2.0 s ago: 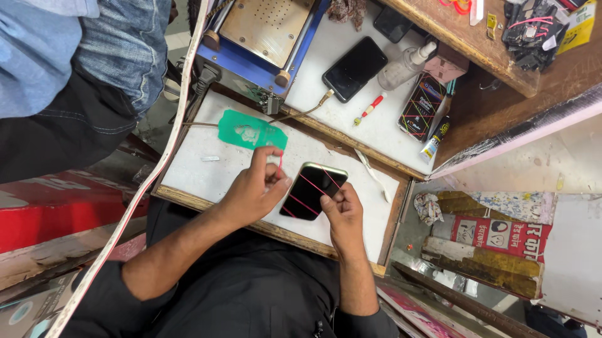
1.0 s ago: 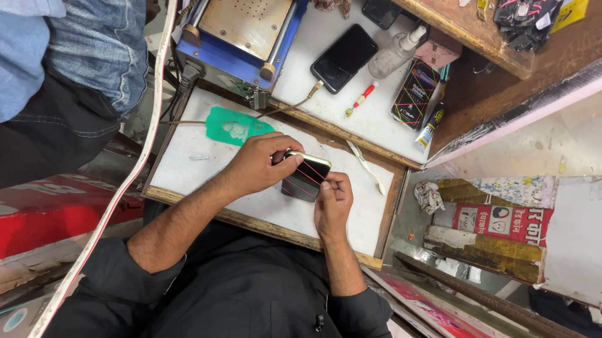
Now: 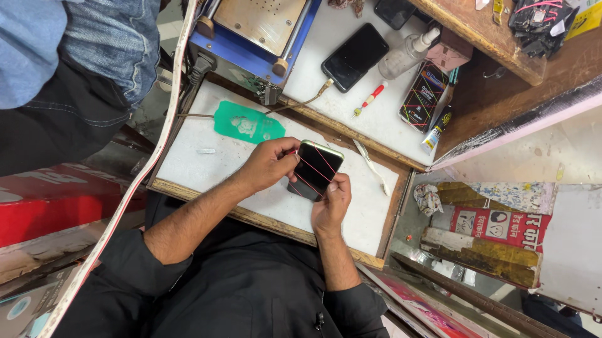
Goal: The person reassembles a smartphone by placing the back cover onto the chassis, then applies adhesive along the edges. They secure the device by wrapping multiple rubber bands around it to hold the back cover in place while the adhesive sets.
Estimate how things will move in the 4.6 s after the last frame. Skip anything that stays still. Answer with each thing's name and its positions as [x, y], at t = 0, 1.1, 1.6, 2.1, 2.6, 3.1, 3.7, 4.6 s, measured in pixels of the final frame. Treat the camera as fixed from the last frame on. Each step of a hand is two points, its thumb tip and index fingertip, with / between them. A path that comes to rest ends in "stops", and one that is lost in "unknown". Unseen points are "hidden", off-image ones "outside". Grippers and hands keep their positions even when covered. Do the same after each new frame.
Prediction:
light green smartphone: [315, 170] [317, 165] [308, 182] [306, 194] [303, 200] [309, 213] [296, 201] [336, 213]
pink rubber band: [313, 168] [311, 162] [298, 173] [303, 186] [301, 193] [306, 208] [290, 191] [326, 197]
left hand: [302, 156]/[310, 156] [290, 146]/[301, 131] [271, 178]/[277, 134] [276, 171]/[296, 146] [284, 186]/[299, 154] [293, 191]/[307, 174] [278, 208]/[286, 134] [278, 192]/[286, 162]
right hand: [331, 179]/[328, 170] [323, 167]/[327, 154] [318, 184]/[316, 175] [319, 195]/[314, 186] [316, 200]/[311, 191] [323, 209]/[312, 196] [305, 201]/[308, 188] [359, 224]/[318, 185]

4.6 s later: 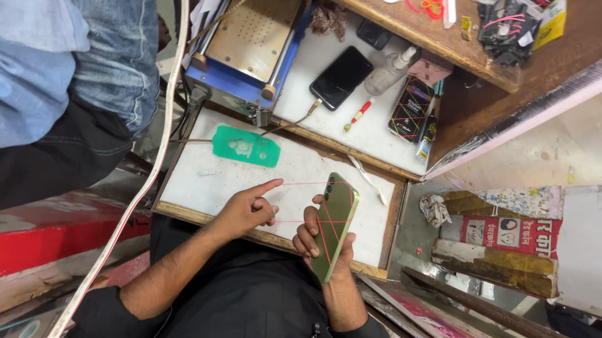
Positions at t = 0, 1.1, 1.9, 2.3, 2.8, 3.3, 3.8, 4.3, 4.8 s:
light green smartphone: [334, 227] [339, 218] [353, 231] [345, 242] [331, 236] [298, 261] [297, 252] [313, 191] [338, 205]
pink rubber band: [325, 212] [325, 215] [350, 232] [343, 239] [316, 247] [301, 255] [296, 238] [294, 188] [311, 196]
left hand: [278, 209]/[285, 180] [289, 238]/[286, 229] [312, 224]/[317, 206] [323, 242]/[320, 232] [311, 289]/[318, 237] [292, 265]/[289, 207] [287, 248]/[285, 199] [293, 198]/[280, 149] [320, 209]/[316, 184]
right hand: [357, 237]/[316, 200] [355, 213]/[331, 194] [341, 209]/[332, 232] [337, 220]/[319, 234] [327, 239]/[317, 233] [342, 241]/[325, 224] [295, 247]/[311, 208] [308, 191]/[323, 179] [333, 203]/[348, 200]

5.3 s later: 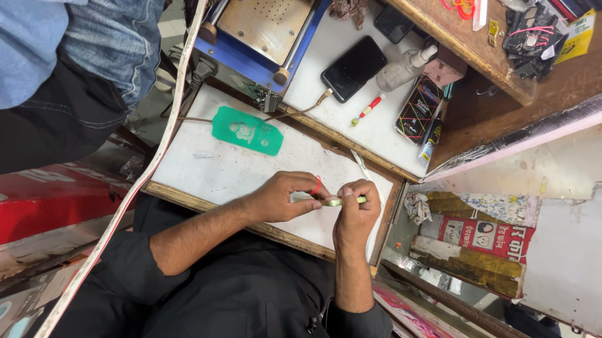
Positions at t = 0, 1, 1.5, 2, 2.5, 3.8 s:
light green smartphone: [339, 201] [328, 177] [322, 172] [318, 170] [321, 177] [322, 188]
pink rubber band: [322, 192] [321, 174] [319, 162] [322, 159] [318, 173] [321, 189]
left hand: [320, 209]/[328, 198] [314, 176]/[322, 157] [310, 152]/[316, 128] [319, 152]/[315, 150] [295, 166]/[310, 127] [323, 179]/[326, 173]
right hand: [345, 190]/[350, 198] [362, 164]/[349, 164] [325, 162]/[340, 148] [315, 167]/[335, 147] [350, 167]/[345, 156] [333, 195]/[337, 181]

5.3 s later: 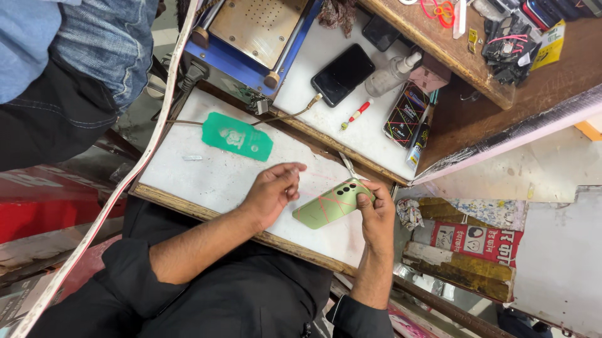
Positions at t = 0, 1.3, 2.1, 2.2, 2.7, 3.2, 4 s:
light green smartphone: [333, 204] [347, 228] [356, 193] [355, 192] [366, 182] [361, 184] [317, 184]
pink rubber band: [329, 201] [346, 225] [352, 197] [351, 195] [361, 182] [359, 183] [314, 184]
left hand: [297, 172]/[307, 170] [328, 201]/[334, 188] [313, 201]/[322, 211] [312, 206]/[323, 208] [315, 195]/[313, 197] [314, 218]/[319, 181] [291, 197]/[283, 201]
right hand: [360, 195]/[360, 185] [407, 190]/[389, 209] [380, 192]/[369, 185] [380, 190]/[372, 180] [391, 194]/[390, 174] [383, 194]/[390, 176] [340, 168]/[335, 152]

